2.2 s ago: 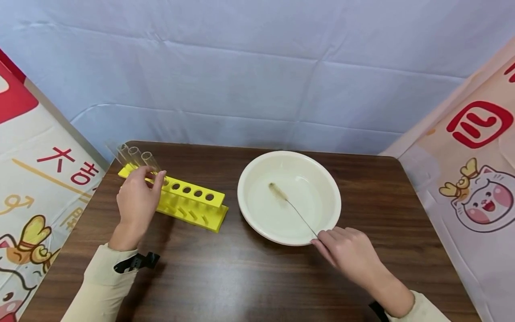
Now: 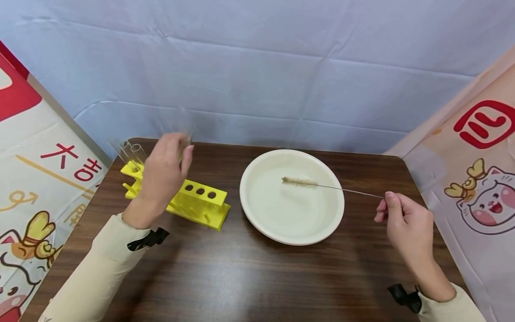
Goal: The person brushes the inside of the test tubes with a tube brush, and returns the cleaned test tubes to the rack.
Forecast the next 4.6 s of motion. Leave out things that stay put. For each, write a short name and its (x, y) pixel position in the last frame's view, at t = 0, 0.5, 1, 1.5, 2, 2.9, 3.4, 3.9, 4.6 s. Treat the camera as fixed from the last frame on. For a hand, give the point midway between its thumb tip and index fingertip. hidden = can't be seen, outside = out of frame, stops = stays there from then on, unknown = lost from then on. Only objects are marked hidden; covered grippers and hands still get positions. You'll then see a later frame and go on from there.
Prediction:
clear glass test tube: (179, 150) (216, 154) (229, 164) (237, 167) (238, 169) (245, 172) (250, 172) (266, 177) (269, 177)
wire-handled tube brush: (336, 189) (341, 186) (345, 183) (339, 182) (339, 183) (320, 184) (311, 182) (288, 183) (280, 180)
left hand: (195, 143) (235, 152) (251, 166) (258, 169) (260, 170) (268, 174) (272, 176) (287, 182) (290, 182)
right hand: (389, 202) (397, 200) (406, 199) (405, 197) (405, 197) (380, 200) (372, 196) (347, 196) (337, 193)

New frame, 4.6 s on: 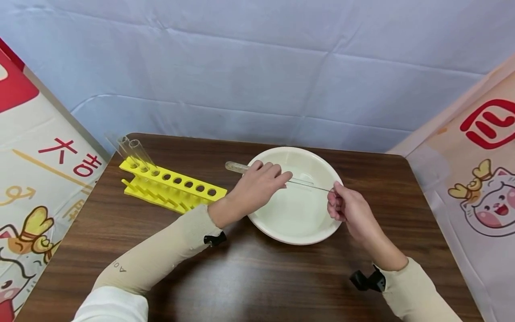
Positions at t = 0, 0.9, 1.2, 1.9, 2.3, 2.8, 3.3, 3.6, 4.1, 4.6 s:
clear glass test tube: (270, 176) (274, 177) (275, 177) (271, 176) (263, 173) (258, 172) (254, 170) (252, 170) stops
wire-handled tube brush: (281, 179) (285, 182) (287, 182) (293, 183) (298, 182) (309, 186) (308, 185) (307, 187) (314, 187) (324, 187)
left hand: (292, 181) (293, 182) (294, 182) (291, 180) (283, 179) (280, 179) (274, 176) (273, 176) stops
right hand: (338, 193) (341, 202) (344, 202) (351, 204) (356, 198) (371, 197) (369, 201) (366, 207) (377, 208) (390, 208)

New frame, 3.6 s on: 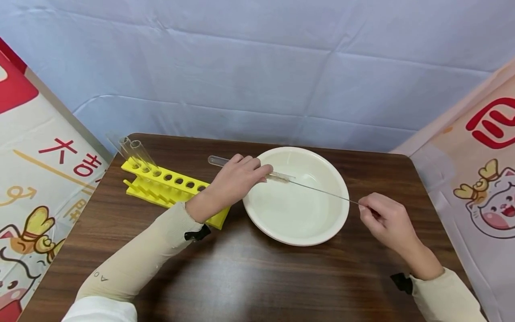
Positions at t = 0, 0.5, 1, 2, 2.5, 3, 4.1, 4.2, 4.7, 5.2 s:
clear glass test tube: (252, 170) (253, 170) (250, 169) (251, 169) (249, 169) (246, 170) (252, 172) (253, 172) (263, 174) (263, 176)
wire-handled tube brush: (307, 187) (315, 187) (324, 187) (331, 188) (333, 189) (334, 187) (323, 187) (319, 187) (297, 184) (283, 183)
left hand: (273, 176) (273, 176) (271, 173) (272, 174) (271, 174) (269, 174) (275, 177) (275, 177) (286, 181) (285, 183)
right hand: (367, 207) (378, 208) (392, 208) (399, 211) (401, 212) (391, 205) (383, 195) (379, 195) (354, 195) (339, 195)

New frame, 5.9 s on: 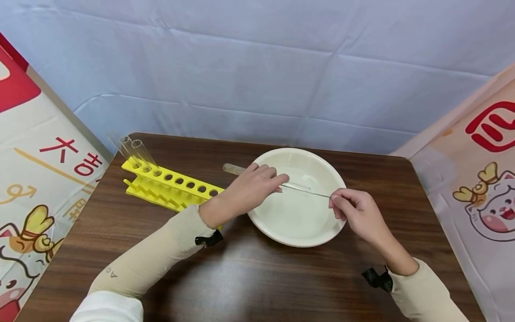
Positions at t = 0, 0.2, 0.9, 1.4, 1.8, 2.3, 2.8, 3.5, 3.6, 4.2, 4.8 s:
clear glass test tube: (267, 179) (269, 178) (269, 178) (266, 177) (261, 177) (258, 176) (255, 174) (246, 172) stops
wire-handled tube brush: (279, 183) (281, 183) (285, 184) (293, 187) (298, 188) (307, 189) (316, 190) (324, 189) (324, 190) (330, 193) (335, 199)
left hand: (289, 187) (290, 187) (290, 185) (286, 184) (282, 184) (279, 183) (277, 181) (268, 178) stops
right hand: (338, 202) (342, 200) (346, 204) (349, 206) (357, 208) (370, 206) (379, 208) (388, 209) (387, 210) (390, 216) (403, 218)

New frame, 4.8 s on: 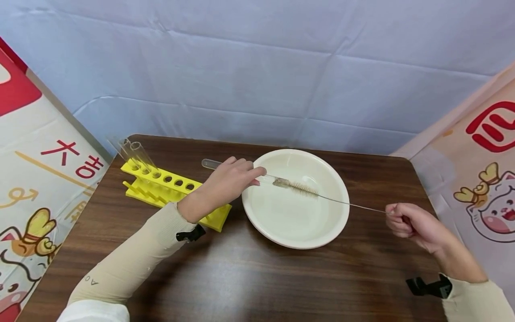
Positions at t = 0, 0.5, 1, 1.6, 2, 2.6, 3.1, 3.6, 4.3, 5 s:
clear glass test tube: (245, 174) (244, 174) (244, 172) (247, 174) (249, 174) (256, 177) (263, 184) (264, 185) (270, 185) (268, 183)
wire-handled tube brush: (334, 200) (333, 194) (340, 186) (334, 188) (318, 187) (295, 186) (288, 189) (281, 189) (287, 189) (291, 191)
left hand: (268, 180) (267, 179) (268, 178) (271, 178) (273, 179) (279, 185) (285, 190) stops
right hand: (402, 219) (392, 210) (404, 203) (396, 200) (377, 203) (350, 206) (343, 206) (336, 207) (351, 209) (355, 210)

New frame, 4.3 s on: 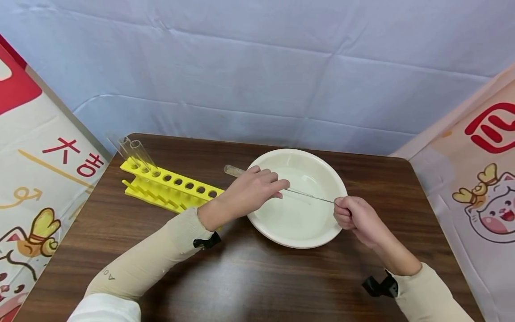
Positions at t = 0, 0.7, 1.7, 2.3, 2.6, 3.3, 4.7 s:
clear glass test tube: (268, 184) (266, 182) (256, 176) (251, 174) (250, 173) (246, 173) (245, 172)
wire-handled tube brush: (285, 189) (289, 190) (305, 192) (312, 193) (317, 193) (322, 195) (337, 195)
left hand: (289, 192) (286, 190) (277, 183) (273, 180) (271, 180) (268, 179) (266, 178)
right hand: (349, 209) (352, 210) (369, 212) (378, 213) (382, 213) (389, 215) (406, 216)

